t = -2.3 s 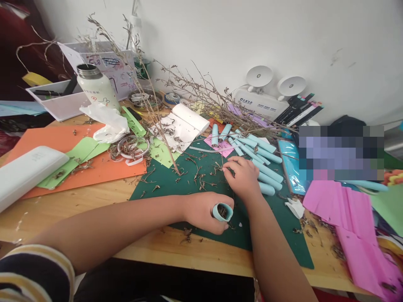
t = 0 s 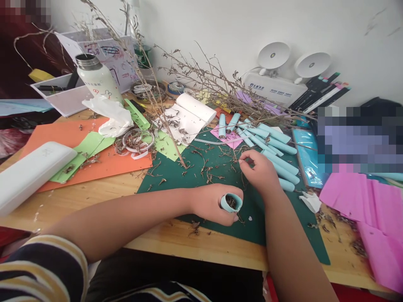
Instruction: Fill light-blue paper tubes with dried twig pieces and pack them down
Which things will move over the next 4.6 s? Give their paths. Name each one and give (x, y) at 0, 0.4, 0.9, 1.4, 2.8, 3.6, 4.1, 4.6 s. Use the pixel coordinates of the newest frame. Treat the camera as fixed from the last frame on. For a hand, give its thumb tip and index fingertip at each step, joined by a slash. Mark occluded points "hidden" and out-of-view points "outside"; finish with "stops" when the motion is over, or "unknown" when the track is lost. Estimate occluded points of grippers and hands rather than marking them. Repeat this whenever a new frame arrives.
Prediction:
thin dried twig piece: hidden hidden hidden hidden hidden hidden (232, 162) (237, 173)
right hand: (243, 162)/(240, 161) (234, 162)/(236, 164) (243, 163)/(241, 155) (250, 159)/(241, 153) (237, 170)/(235, 167) (235, 166)/(235, 163) (236, 168)/(233, 164) (241, 169)/(247, 172)

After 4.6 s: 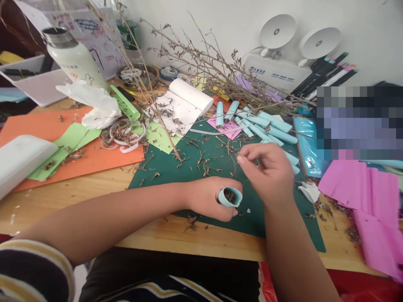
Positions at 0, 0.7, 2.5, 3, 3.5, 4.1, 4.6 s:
light-blue paper tube: (230, 197) (231, 198) (232, 201) (233, 202) (236, 203) (237, 209) (238, 209)
thin dried twig piece: (236, 165) (228, 196) hidden hidden hidden hidden hidden
left hand: (234, 216)/(231, 208) (234, 217)/(231, 206) (231, 218)/(240, 212) (232, 220)/(238, 214) (233, 220)/(234, 211) (231, 224)/(229, 213) (231, 226)/(229, 214)
right hand: (241, 162)/(247, 164) (269, 210)/(236, 199) (245, 197)/(227, 199) (246, 197)/(231, 203) (280, 205)/(247, 193) (214, 158)/(215, 162) (204, 154)/(205, 157)

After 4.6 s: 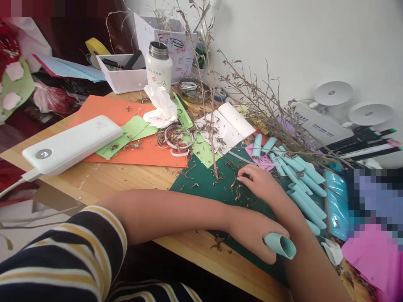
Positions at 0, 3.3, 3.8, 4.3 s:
light-blue paper tube: (280, 245) (262, 230) stops
left hand: (269, 259)/(271, 247) (266, 249)/(281, 249) (265, 253)/(276, 255) (268, 252)/(285, 253)
right hand: (239, 177)/(239, 179) (315, 274)/(282, 246) (312, 262)/(291, 248) (314, 270)/(283, 245)

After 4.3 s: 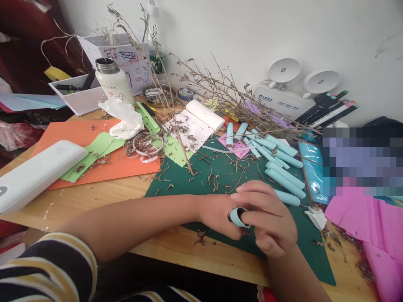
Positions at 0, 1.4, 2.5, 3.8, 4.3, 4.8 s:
light-blue paper tube: (237, 216) (241, 215) (240, 214) (242, 214) (247, 216) (247, 215)
left hand: (242, 236)/(258, 232) (240, 233)/(240, 224) (240, 233)/(239, 224) (243, 233)/(242, 226) stops

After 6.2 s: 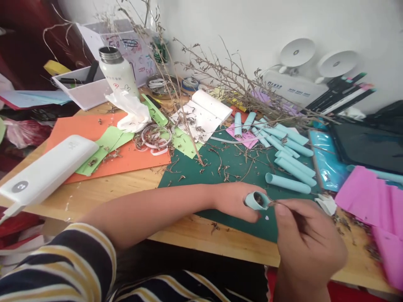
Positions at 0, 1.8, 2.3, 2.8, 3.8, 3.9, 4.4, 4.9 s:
light-blue paper tube: (257, 200) (259, 210) (262, 210) (264, 210) (267, 211) (267, 212) (262, 208) (259, 205)
small dried twig piece: hidden hidden hidden hidden (169, 150) (173, 146) (211, 166) (275, 201)
left hand: (257, 219)/(257, 210) (256, 227)/(259, 217) (258, 226)/(259, 216) (258, 227)/(258, 216) (263, 233)/(269, 220) (261, 230)/(266, 219) (257, 226)/(257, 215) (256, 221)/(256, 211)

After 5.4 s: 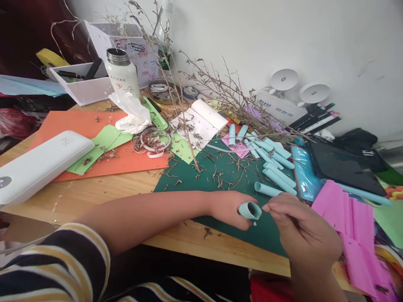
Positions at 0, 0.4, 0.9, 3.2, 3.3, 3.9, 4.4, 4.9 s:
small dried twig piece: hidden hidden hidden hidden hidden (233, 154) (238, 153) (253, 208)
right hand: (271, 211)/(265, 209) (287, 210)/(279, 219) (265, 211)/(265, 210) (298, 166)/(292, 164) (278, 156)/(276, 156) (236, 154)/(235, 154) (239, 153)/(238, 155) (258, 211)/(252, 211)

